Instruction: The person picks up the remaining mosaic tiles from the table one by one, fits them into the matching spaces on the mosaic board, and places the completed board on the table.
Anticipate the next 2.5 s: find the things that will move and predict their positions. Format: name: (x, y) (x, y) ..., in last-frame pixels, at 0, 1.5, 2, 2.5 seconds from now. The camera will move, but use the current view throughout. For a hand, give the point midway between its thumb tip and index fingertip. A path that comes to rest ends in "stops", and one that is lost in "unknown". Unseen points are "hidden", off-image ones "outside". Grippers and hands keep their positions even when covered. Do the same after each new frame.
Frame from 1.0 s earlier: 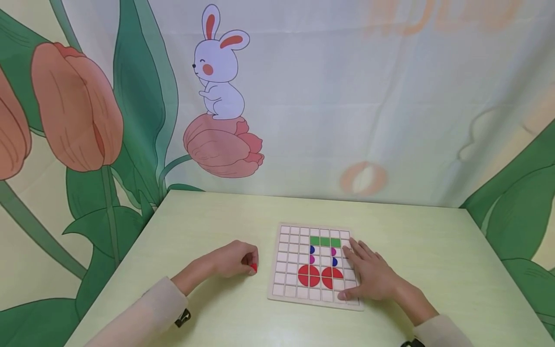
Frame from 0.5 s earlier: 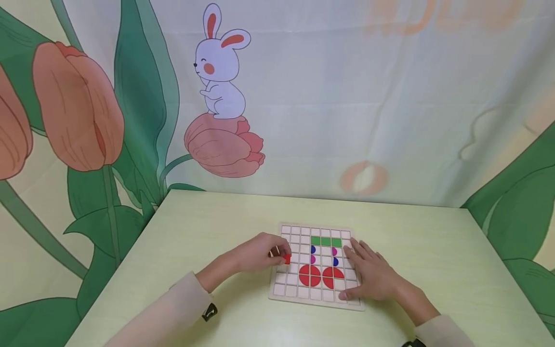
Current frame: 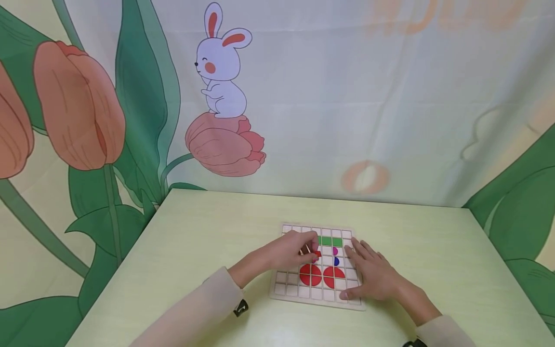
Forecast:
red quarter-circle mosaic tile: (317, 254) (336, 272) hidden hidden
left hand: (313, 251) (335, 265) stops

